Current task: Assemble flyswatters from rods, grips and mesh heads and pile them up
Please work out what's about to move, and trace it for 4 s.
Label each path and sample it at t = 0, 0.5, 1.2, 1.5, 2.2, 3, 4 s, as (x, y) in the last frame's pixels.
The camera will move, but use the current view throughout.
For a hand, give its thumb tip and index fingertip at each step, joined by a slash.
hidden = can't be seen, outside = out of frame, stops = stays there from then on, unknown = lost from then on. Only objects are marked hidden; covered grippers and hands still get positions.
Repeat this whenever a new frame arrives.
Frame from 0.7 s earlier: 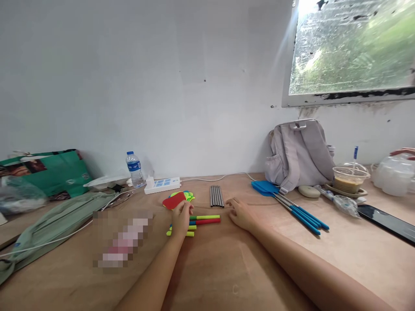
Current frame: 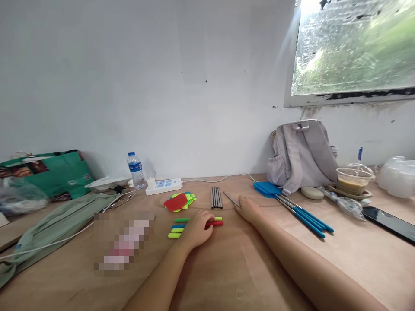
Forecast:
red grip: (214, 224) (223, 220) (232, 232) (232, 231) (232, 230) (258, 234) hidden
metal rod: (231, 200) (246, 194) (245, 190) (239, 187) (233, 194) (252, 196) (227, 219)
red mesh head: (176, 202) (176, 202) (176, 202) (176, 202) (178, 202) (179, 198) (196, 216)
left hand: (210, 226)/(217, 223) (227, 222)/(230, 221) (235, 224)/(235, 219) (235, 223)/(232, 219) (168, 214)/(177, 202) (175, 200)/(180, 195) (209, 220)/(208, 218)
right hand: (236, 204)/(238, 205) (249, 202)/(248, 209) (238, 206)/(235, 206) (234, 206)/(232, 209) (234, 209)/(229, 212) (252, 207)/(246, 208) (239, 223)/(234, 222)

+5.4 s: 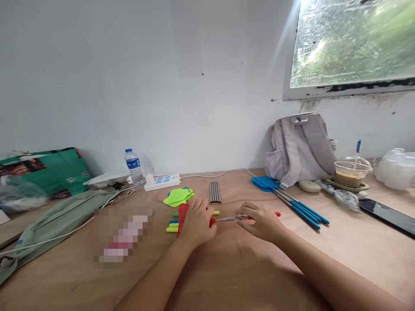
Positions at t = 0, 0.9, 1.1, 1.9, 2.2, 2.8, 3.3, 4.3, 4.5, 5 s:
red grip: (265, 216) (258, 227) (259, 227) hidden hidden (301, 211) stops
metal rod: (231, 219) (228, 225) (228, 225) (238, 192) (253, 193) (281, 195) stops
red mesh head: (191, 220) (190, 219) (190, 220) (216, 178) (232, 180) (262, 182) stops
lime yellow grip: (213, 213) (213, 213) (213, 213) (213, 213) (213, 213) (213, 213) (205, 213) (206, 214) (209, 213) (212, 218)
metal rod: hidden hidden hidden hidden hidden (218, 192) (218, 192) (227, 189) (233, 188) (233, 188)
left hand: (212, 224)/(212, 221) (211, 228)/(210, 225) (211, 227)/(210, 226) (194, 199)/(193, 191) (190, 200)/(188, 193) (199, 212)/(204, 208) (209, 215)/(216, 208) (213, 213)/(212, 211) (214, 215)/(213, 212) (219, 220)/(221, 218)
right hand: (238, 221)/(235, 219) (235, 238)/(231, 227) (239, 238)/(234, 229) (252, 201)/(246, 203) unknown

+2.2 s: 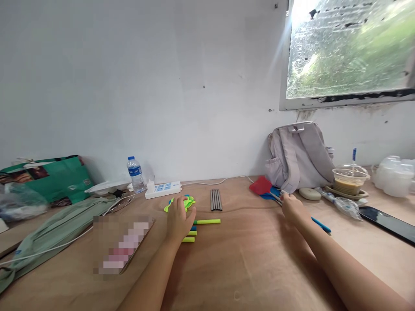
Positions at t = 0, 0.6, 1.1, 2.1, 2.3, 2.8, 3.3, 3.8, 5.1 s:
metal rod: (254, 200) (282, 202) stops
red mesh head: (232, 187) (262, 190) stops
lime yellow grip: (209, 222) (209, 222) (208, 219) (211, 220) (213, 219) (217, 224) (215, 231) (230, 229) hidden
metal rod: hidden (219, 199) (219, 199) (228, 195) (234, 195) (234, 195) (228, 197) (235, 194) (230, 214)
left hand: (191, 207)/(190, 200) (201, 219)/(205, 215) (211, 223)/(217, 215) (214, 221)/(213, 218) (216, 222)/(215, 219) (221, 228)/(223, 225) (214, 224)/(216, 223) (169, 218)/(176, 207) (169, 200)/(168, 195)

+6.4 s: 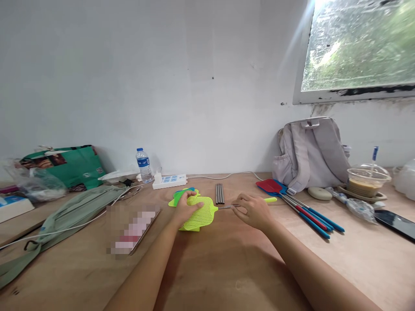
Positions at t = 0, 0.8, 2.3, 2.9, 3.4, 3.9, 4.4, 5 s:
lime yellow grip: (266, 200) (264, 208) hidden (300, 219) stops
metal rod: (231, 206) (232, 211) (281, 196) (275, 203) stops
lime yellow mesh head: (202, 213) (201, 214) (265, 184) (254, 189) stops
lime yellow grip: (185, 228) (185, 228) (185, 228) (185, 228) (188, 228) (189, 231) (226, 221) (234, 224)
metal rod: hidden hidden (223, 193) (223, 193) (223, 193) (233, 197) (255, 183) (253, 193)
right hand: (233, 206)/(232, 206) (233, 211)/(235, 213) (274, 193)/(274, 188) (228, 212)/(224, 204) (226, 207)/(225, 203) (234, 203)/(234, 200) (248, 196)/(247, 199) (238, 208)/(236, 206)

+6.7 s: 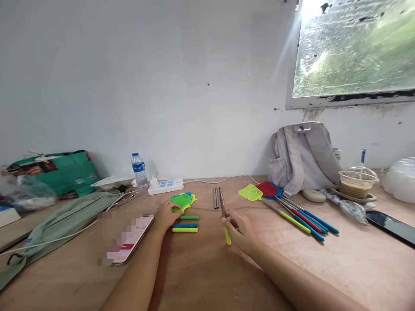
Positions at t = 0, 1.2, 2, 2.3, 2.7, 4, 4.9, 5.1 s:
lime yellow grip: (227, 232) (229, 233) (228, 232) (228, 232) (228, 233) (280, 216) (283, 218) (284, 219)
metal rod: (223, 205) (227, 204) (227, 204) (226, 205) (227, 206) (248, 216) (252, 229) (253, 229)
lime yellow mesh head: (183, 206) (183, 206) (183, 206) (183, 206) (180, 197) (229, 251) stops
left hand: (183, 211)/(180, 210) (180, 209)/(179, 210) (179, 209)/(179, 210) (180, 208)/(179, 211) (178, 201)/(179, 204) (236, 245)/(232, 230) (239, 261)/(237, 235) (237, 263)/(238, 237)
right hand: (223, 220)/(225, 226) (226, 220)/(229, 226) (227, 220)/(230, 226) (226, 222)/(230, 227) (226, 222)/(229, 227) (261, 221)/(247, 217) (261, 231)/(250, 230) (263, 231)/(253, 231)

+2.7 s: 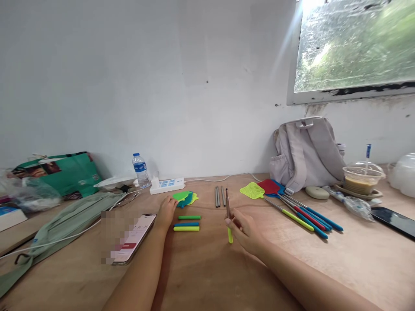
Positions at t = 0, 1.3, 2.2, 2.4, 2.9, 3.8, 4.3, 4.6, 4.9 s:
lime yellow grip: (230, 232) (283, 214) (286, 217) (286, 217) (284, 217) (277, 222) (277, 227) (276, 227) (262, 221)
metal rod: (228, 205) (250, 215) (254, 227) (255, 228) (253, 230) (245, 235) (244, 238) (244, 236) (239, 225)
lime yellow mesh head: (180, 197) (229, 252) (228, 251) (228, 252) (225, 253) (211, 255) (210, 257) (208, 252) (199, 227)
left hand: (179, 200)/(180, 203) (238, 243)/(234, 228) (241, 260)/(239, 234) (239, 262)/(240, 236) (240, 266)/(240, 237) (231, 252)/(230, 248) (232, 256)/(231, 249) (237, 250)/(234, 243) (229, 228)/(226, 230)
right hand: (227, 221)/(230, 226) (263, 219)/(249, 215) (263, 229)/(252, 229) (265, 230)/(255, 230) (263, 232)/(256, 230) (253, 238)/(245, 238) (247, 246)/(242, 238) (246, 240)/(242, 236) (254, 226)/(250, 227)

